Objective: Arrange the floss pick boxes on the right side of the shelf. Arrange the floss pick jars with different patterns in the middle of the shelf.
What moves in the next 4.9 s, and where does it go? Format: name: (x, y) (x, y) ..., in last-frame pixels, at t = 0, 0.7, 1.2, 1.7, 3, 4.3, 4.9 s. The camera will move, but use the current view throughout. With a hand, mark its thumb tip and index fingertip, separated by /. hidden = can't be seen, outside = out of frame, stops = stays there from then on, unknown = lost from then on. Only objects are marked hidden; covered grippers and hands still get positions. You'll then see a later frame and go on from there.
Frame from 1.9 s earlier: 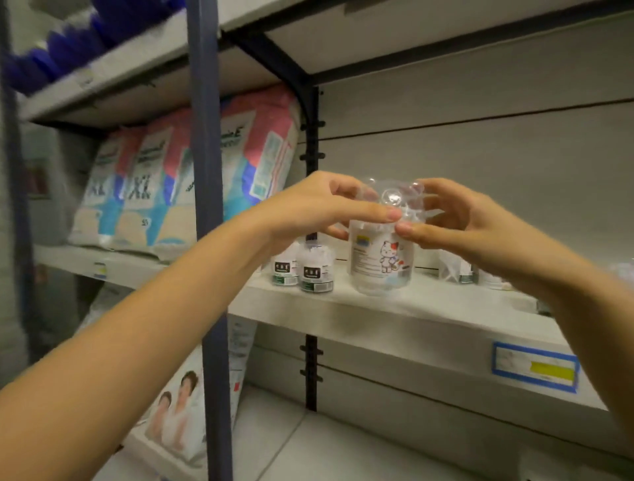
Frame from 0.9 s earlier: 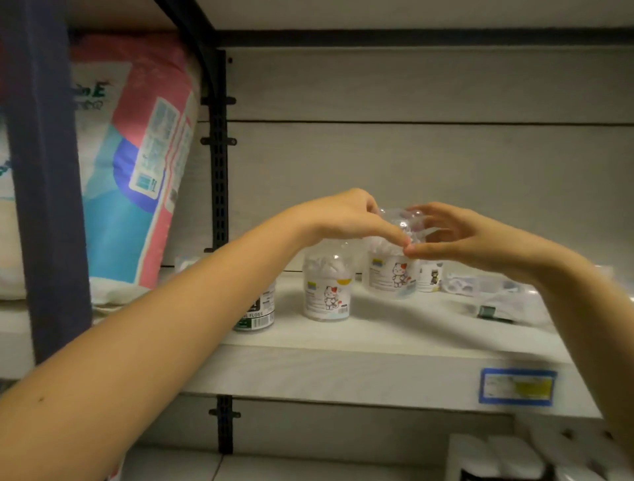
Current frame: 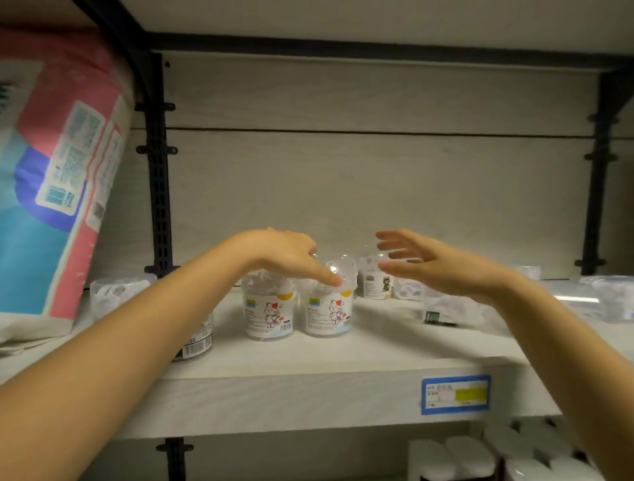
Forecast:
round floss jar with black and green label: hidden (349, 282) (349, 282) (348, 276) (625, 310) (130, 348) (507, 343)
domed floss pick jar with green cartoon label: (376, 275) (376, 275) (376, 275) (378, 273) (621, 286) (268, 311) hidden
left hand: (344, 275)/(311, 263) (409, 251)/(404, 246) (358, 261)/(337, 244) (358, 269)/(334, 254) (591, 282)/(526, 242) (142, 321)/(185, 263) (538, 357)/(466, 252)
right hand: (376, 262)/(368, 232) (500, 254)/(477, 248) (411, 248)/(394, 226) (379, 267)/(362, 239) outside/(556, 231) (235, 302)/(262, 253) (482, 300)/(443, 251)

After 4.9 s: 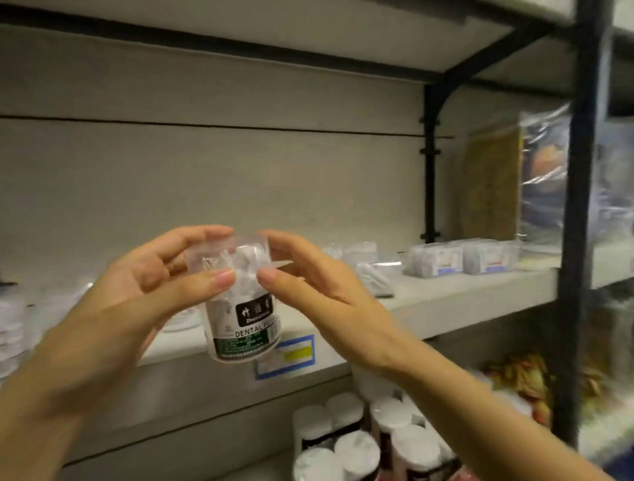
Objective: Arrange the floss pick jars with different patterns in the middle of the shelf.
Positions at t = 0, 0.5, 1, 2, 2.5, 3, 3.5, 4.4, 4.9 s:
round floss jar with black and green label: (238, 300) (502, 244) (393, 271) outside outside outside outside stops
left hand: (227, 305)/(243, 232) (515, 231)/(467, 207) (388, 257)/(353, 231) outside outside outside outside outside (253, 207)/(263, 215)
right hand: (255, 271)/(246, 234) (519, 230)/(482, 201) (428, 255)/(382, 224) outside outside outside outside (10, 283)/(19, 232) (337, 232)/(323, 230)

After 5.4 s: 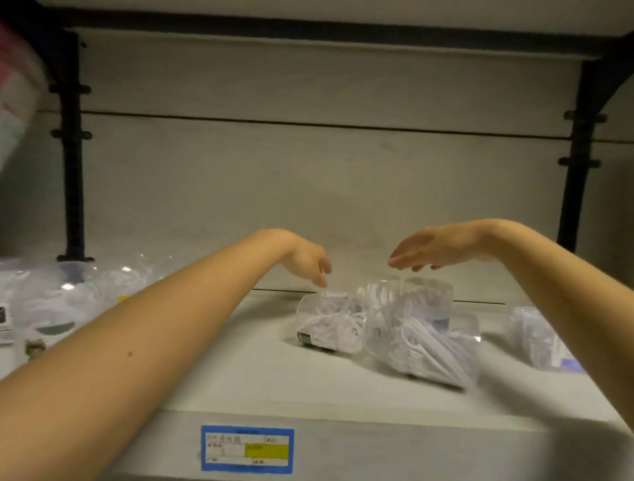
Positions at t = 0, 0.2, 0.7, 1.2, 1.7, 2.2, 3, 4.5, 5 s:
flat floss pick box with purple label: hidden (338, 297) (334, 236) (345, 209) (285, 298) (298, 312) (324, 308) (620, 367) (600, 364)
domed floss pick jar with green cartoon label: (426, 345) (426, 345) (426, 345) (426, 345) (412, 336) (433, 317) (414, 309) outside outside
left hand: (326, 282)/(327, 268) (335, 305)/(333, 295) (324, 255)/(328, 222) (356, 251)/(326, 186) (290, 320)/(285, 281) (298, 293)/(310, 293) (306, 280)/(326, 291) (598, 376)/(573, 355) outside
right hand: (387, 264)/(387, 265) (386, 270)/(390, 279) (390, 229)/(385, 223) (371, 210)/(351, 212) (401, 383)/(396, 290) (463, 377)/(401, 294) (475, 318)/(353, 291) outside outside

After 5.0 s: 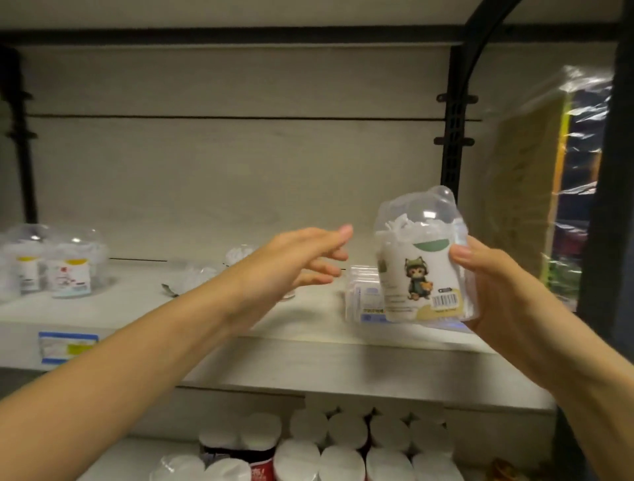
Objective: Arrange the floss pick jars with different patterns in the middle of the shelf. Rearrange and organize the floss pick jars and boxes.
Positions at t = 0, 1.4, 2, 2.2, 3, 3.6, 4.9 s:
domed floss pick jar with green cartoon label: (424, 258) (9, 273) (5, 274) (8, 269) stops
round floss jar with black and green label: (190, 278) (190, 278) (190, 278) (191, 278) (193, 279) (189, 274) outside
round floss jar with black and green label: (274, 271) (274, 271) (274, 271) (274, 271) (276, 274) (243, 271) outside
left hand: (359, 236)/(354, 249) outside/(22, 239) outside/(36, 244) outside/(35, 202) (195, 296)/(219, 259) (177, 269)/(203, 257) outside
right hand: (472, 273)/(404, 234) outside/(28, 235) outside/(40, 232) (64, 265)/(84, 238) (262, 272)/(272, 240) (231, 262)/(243, 240) outside

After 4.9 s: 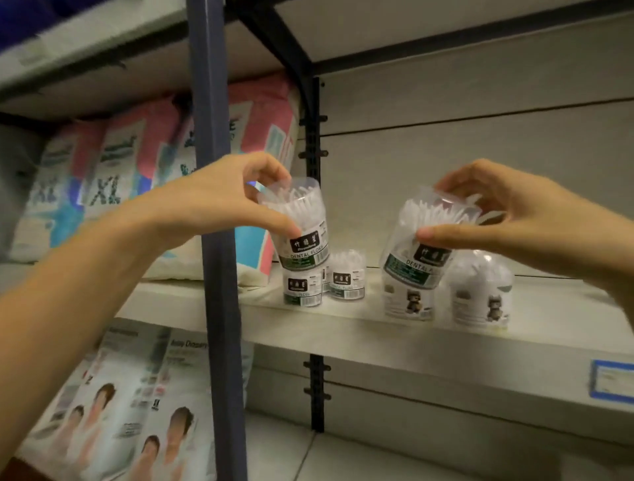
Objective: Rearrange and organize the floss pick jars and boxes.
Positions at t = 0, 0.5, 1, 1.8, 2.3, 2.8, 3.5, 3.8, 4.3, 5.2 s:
round floss jar with black and green label: (296, 224) (266, 243) (289, 268) (302, 276) (295, 277) (296, 279) (299, 282) stops
round floss jar with black and green label: (428, 239) (336, 269) (337, 280) (345, 277) (360, 276) stops
round floss jar with black and green label: outside outside outside outside outside outside outside outside (548, 205) (338, 273)
left hand: (305, 243)/(302, 191) (268, 261)/(275, 212) (286, 268)/(296, 229) (299, 267)/(309, 238) (308, 291)/(308, 250) (566, 215)/(550, 205) outside outside (563, 190)/(524, 145) (331, 263)/(339, 235)
right hand: (423, 237)/(423, 187) (319, 267)/(340, 224) (319, 278)/(344, 251) (335, 276)/(350, 249) (363, 236)/(368, 207) outside outside outside outside/(558, 140) (329, 267)/(331, 237)

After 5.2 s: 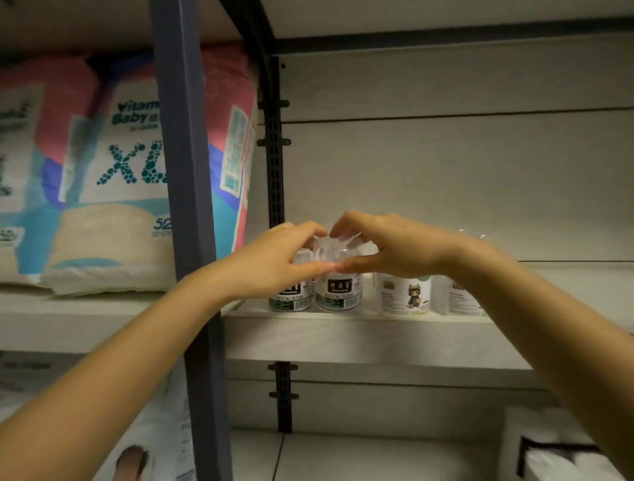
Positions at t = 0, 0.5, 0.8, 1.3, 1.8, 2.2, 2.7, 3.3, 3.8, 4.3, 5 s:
domed floss pick jar with white cat label: (485, 261) (485, 261) (485, 261) (485, 261) (485, 261) (485, 261) (485, 261) (485, 261) (485, 261) (470, 261) (535, 263)
domed floss pick jar with white cat label: hidden hidden hidden hidden hidden (464, 260) hidden hidden hidden (386, 267) (472, 265)
domed floss pick jar with green cartoon label: (405, 286) (405, 286) (405, 286) (405, 277) (419, 278) (540, 235) (554, 246) (476, 256) (466, 256) (492, 258) hidden
domed floss pick jar with green cartoon label: (464, 292) (464, 292) (464, 292) (467, 275) (476, 278) (595, 238) (598, 246) (514, 256) (500, 255) (531, 256) hidden
left hand: (339, 263)/(337, 232) (339, 269)/(334, 245) (353, 250)/(349, 214) (435, 259)/(421, 228) (445, 278)/(435, 237) (575, 234)/(551, 190) (574, 240)/(551, 208) (486, 254)/(466, 225) (484, 242)/(450, 217) (418, 246)/(403, 229) (490, 257)/(470, 228)
right hand: (335, 268)/(328, 234) (332, 269)/(328, 241) (364, 245)/(357, 220) (476, 253)/(452, 226) (478, 269)/(459, 231) (607, 223)/(580, 186) (605, 237)/(582, 211) (517, 249)/(500, 226) (497, 244)/(486, 219) (458, 246)/(434, 222) (526, 255)/(507, 226)

